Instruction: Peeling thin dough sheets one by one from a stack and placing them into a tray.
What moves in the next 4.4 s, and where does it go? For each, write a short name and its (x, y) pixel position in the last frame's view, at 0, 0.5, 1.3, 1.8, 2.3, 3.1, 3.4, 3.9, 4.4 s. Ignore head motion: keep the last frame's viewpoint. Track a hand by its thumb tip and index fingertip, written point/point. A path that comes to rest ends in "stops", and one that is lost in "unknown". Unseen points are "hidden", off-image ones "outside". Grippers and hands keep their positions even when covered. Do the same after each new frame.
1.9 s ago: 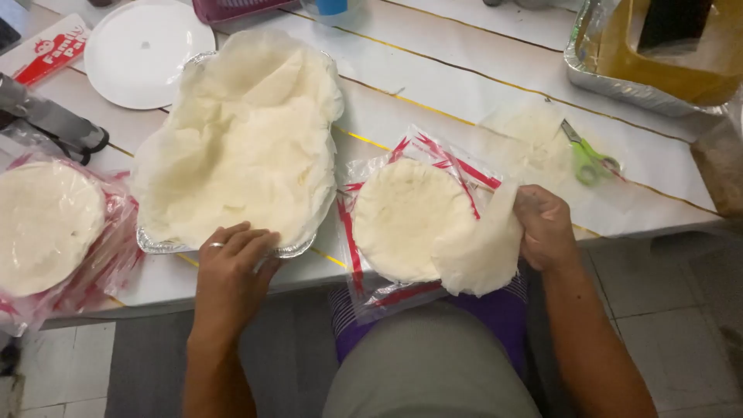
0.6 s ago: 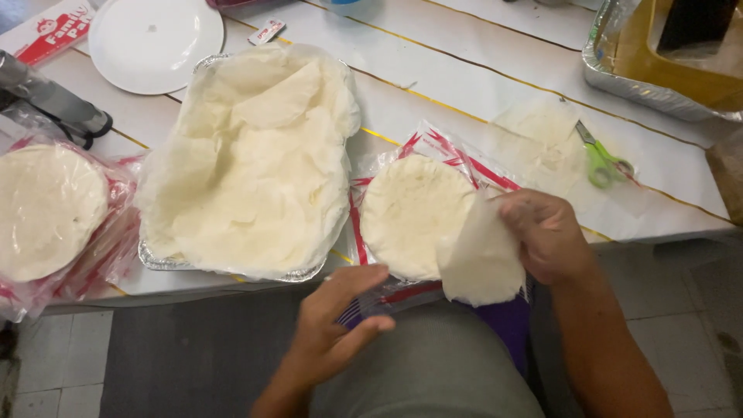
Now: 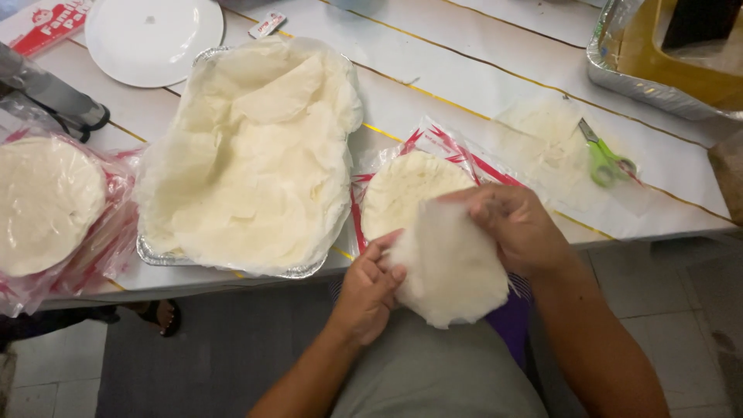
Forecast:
thin round dough sheet: (448, 262) (420, 236) (407, 235) (412, 224) (438, 203) (439, 200) (437, 205) (455, 176) (443, 190)
left hand: (403, 269)/(402, 233) (396, 230)/(387, 214) (375, 223)/(386, 202) (396, 239)/(378, 193) (429, 256)/(414, 211) (379, 210)/(309, 171) (351, 174)/(309, 149) (444, 248)/(430, 201) (438, 238)/(424, 198)
right hand: (475, 206)/(450, 211) (464, 193)/(461, 177) (427, 275)/(425, 238) (439, 240)/(430, 228) (466, 193)/(444, 194) (448, 185)/(439, 181) (449, 192)/(438, 188) (467, 165)/(458, 170) (447, 222)/(451, 172)

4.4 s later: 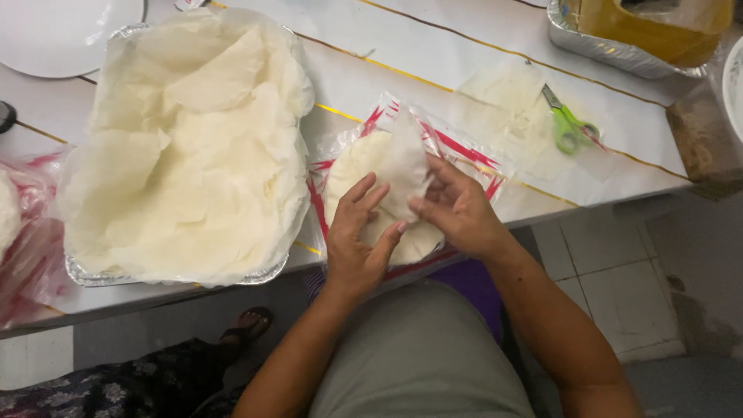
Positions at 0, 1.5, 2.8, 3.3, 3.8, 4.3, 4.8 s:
thin round dough sheet: (406, 172) (399, 205) (420, 199) (416, 202) (402, 207) (392, 219) (394, 224)
left hand: (405, 225)/(386, 183) (364, 210)/(363, 206) (379, 230)/(348, 189) (360, 218)/(348, 186) (365, 240)/(350, 209) (366, 249)/(350, 214) (377, 223)/(351, 193)
right hand: (413, 206)/(414, 151) (390, 238)/(374, 181) (466, 186)/(473, 159) (466, 196)/(466, 178) (382, 241)/(391, 203) (396, 220)/(394, 210) (399, 232)/(395, 221)

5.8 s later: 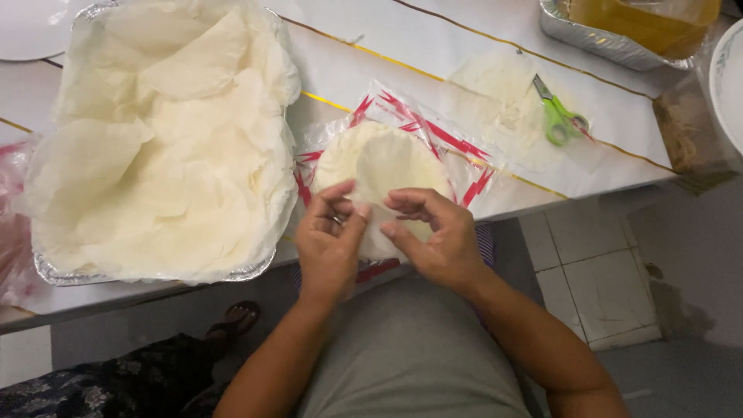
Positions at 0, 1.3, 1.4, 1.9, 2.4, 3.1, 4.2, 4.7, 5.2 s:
thin round dough sheet: (383, 197) (377, 194) (376, 194) (368, 196) (372, 196) (372, 200) stops
left hand: (366, 210)/(351, 186) (362, 216)/(342, 190) (359, 217)/(339, 191) (344, 198)/(344, 203) (349, 202)/(347, 209) (361, 219)/(348, 210) (361, 227)/(343, 200) (364, 231)/(347, 201) (354, 220)/(350, 217)
right hand: (386, 226)/(391, 198) (383, 207)/(382, 208) (381, 208)/(380, 209) (395, 210)/(387, 197) (394, 230)/(394, 207) (388, 213)/(389, 213) (377, 217)/(378, 221) (369, 215)/(371, 215) (365, 214)/(369, 217)

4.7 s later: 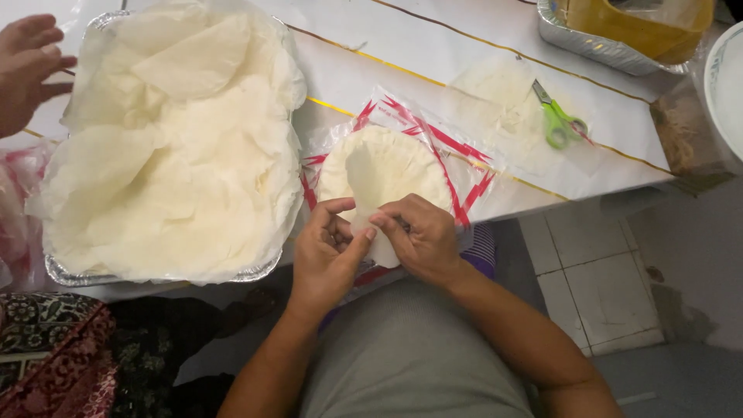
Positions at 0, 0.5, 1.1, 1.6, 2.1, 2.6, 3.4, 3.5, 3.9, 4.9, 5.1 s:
left hand: (368, 232)/(351, 203) (358, 221)/(354, 218) (359, 220)/(359, 227) (367, 218)/(361, 220) (352, 211)/(349, 215) (370, 223)/(359, 218) (356, 220)/(358, 233) (355, 218)/(358, 233) (350, 219)/(355, 237) (352, 212)/(349, 225) (352, 216)/(351, 230)
right hand: (373, 215)/(375, 216) (370, 215)/(373, 218) (386, 202)/(386, 210) (387, 201)/(386, 209) (398, 210)/(396, 198) (388, 209)/(391, 211) (374, 211)/(376, 215) (375, 210)/(377, 214) (379, 204)/(386, 210) (392, 197)/(395, 208) (379, 211)/(388, 197)

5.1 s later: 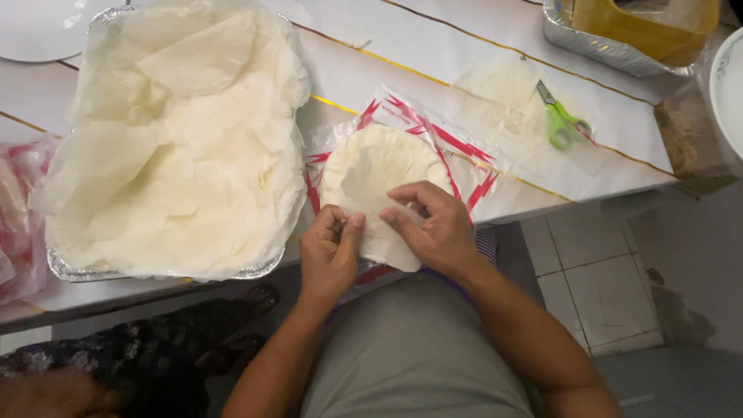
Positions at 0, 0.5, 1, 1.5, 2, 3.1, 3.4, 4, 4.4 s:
thin round dough sheet: (378, 211) (378, 223) (378, 227) (377, 216) (376, 224) (373, 221) (378, 232) (384, 231) (381, 225)
left hand: (355, 215)/(354, 229) (355, 220)/(353, 232) (351, 204)/(350, 217) (344, 211)/(349, 222) (360, 211)/(364, 216) (355, 220)/(361, 217) (354, 216)/(356, 216) (354, 217)/(362, 233) (346, 220)/(357, 237)
right hand: (382, 210)/(391, 197) (381, 195)/(387, 205) (380, 204)/(385, 212) (390, 191)/(394, 202) (382, 194)/(387, 202) (390, 186)/(395, 201) (386, 206)/(392, 215) (387, 198)/(395, 209) (395, 190)/(403, 210)

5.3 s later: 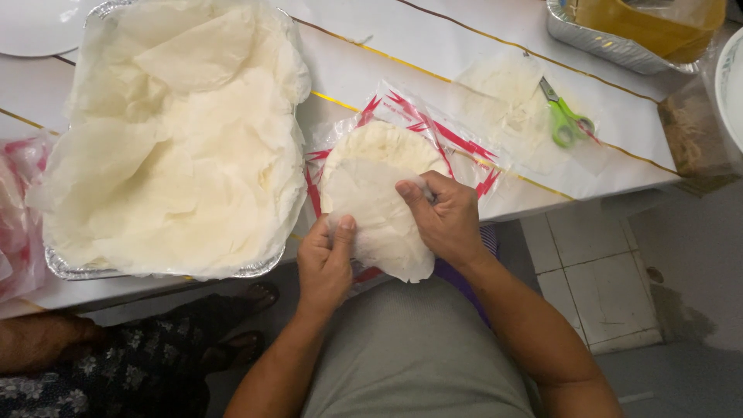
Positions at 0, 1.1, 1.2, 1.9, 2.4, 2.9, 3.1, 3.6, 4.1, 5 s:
thin round dough sheet: (378, 218) (373, 222) (372, 223) (371, 229) (375, 231) (375, 228) (375, 227) (379, 234) (381, 230) (380, 228)
left hand: (338, 219)/(353, 230) (377, 238)/(366, 231) (375, 240)/(363, 230) (371, 246)/(360, 230) (366, 224)/(359, 224) (355, 217)/(359, 212) (354, 219)/(359, 211) (345, 213)/(345, 226) (347, 215)/(351, 224) (367, 226)/(351, 212)
right hand: (404, 180)/(408, 201) (401, 196)/(404, 207) (398, 194)/(402, 206) (395, 194)/(401, 206) (386, 211)/(401, 205) (394, 185)/(400, 197) (396, 185)/(403, 198) (389, 204)/(398, 214) (406, 193)/(410, 207) (396, 215)/(406, 209)

